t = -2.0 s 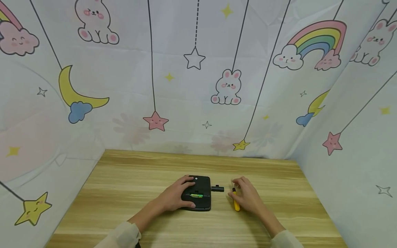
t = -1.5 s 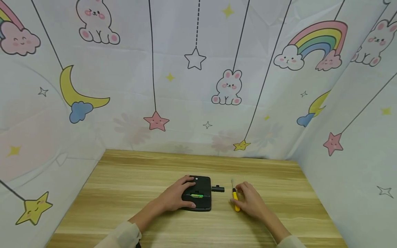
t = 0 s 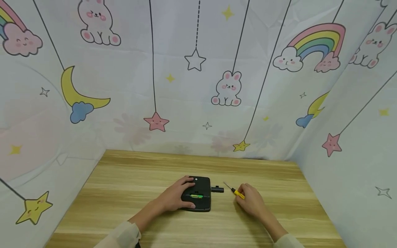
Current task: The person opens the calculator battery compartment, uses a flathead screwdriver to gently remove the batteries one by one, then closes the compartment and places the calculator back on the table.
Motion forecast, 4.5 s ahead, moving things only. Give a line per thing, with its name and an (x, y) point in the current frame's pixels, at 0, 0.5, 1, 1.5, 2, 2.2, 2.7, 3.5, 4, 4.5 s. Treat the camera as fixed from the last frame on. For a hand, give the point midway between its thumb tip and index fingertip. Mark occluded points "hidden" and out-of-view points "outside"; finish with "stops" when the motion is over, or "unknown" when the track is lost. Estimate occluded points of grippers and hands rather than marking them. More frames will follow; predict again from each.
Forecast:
yellow-handled screwdriver: (236, 193) (238, 187) (237, 184) (237, 182) (236, 181) (235, 181) (231, 182) (224, 187) (221, 191) (219, 192)
right hand: (234, 194) (235, 188) (234, 184) (233, 182) (232, 181) (232, 182) (227, 183) (220, 188) (216, 191) (213, 193)

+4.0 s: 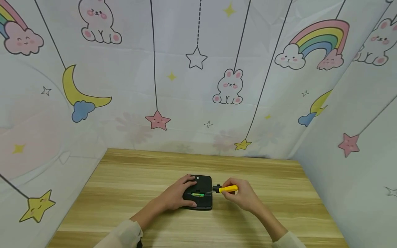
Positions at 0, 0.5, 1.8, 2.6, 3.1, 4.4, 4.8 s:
yellow-handled screwdriver: (223, 189) (220, 191) (215, 192) (214, 189) (209, 189) (219, 187) (220, 187)
right hand: (218, 190) (215, 191) (210, 193) (208, 191) (203, 191) (212, 187) (215, 187)

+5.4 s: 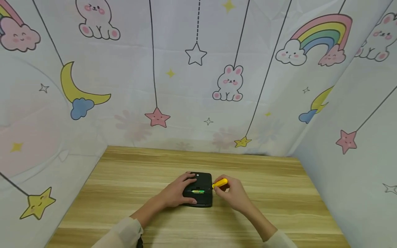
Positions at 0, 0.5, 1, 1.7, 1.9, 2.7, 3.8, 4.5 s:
yellow-handled screwdriver: (216, 185) (217, 185) (222, 185) (222, 184) (223, 183) (225, 183) (234, 184) (237, 186)
right hand: (210, 185) (211, 185) (216, 185) (217, 183) (217, 183) (221, 184) (230, 184) (234, 187)

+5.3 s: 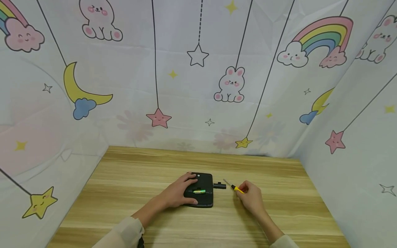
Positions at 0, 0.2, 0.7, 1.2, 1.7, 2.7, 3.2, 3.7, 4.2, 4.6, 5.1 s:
right hand: (234, 190) (234, 190) (233, 189) (232, 185) (223, 182) (207, 185) (201, 186) (199, 188) stops

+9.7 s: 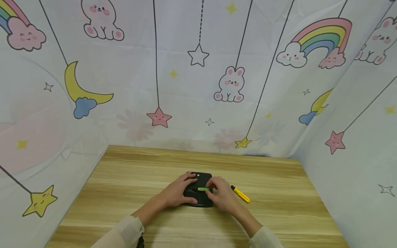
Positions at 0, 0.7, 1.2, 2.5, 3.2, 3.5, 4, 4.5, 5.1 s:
green battery: (203, 189) (206, 189) (209, 187) (217, 186) (220, 189) (221, 191) (221, 194) stops
right hand: (203, 189) (205, 188) (207, 187) (216, 187) (219, 189) (220, 191) (220, 193) stops

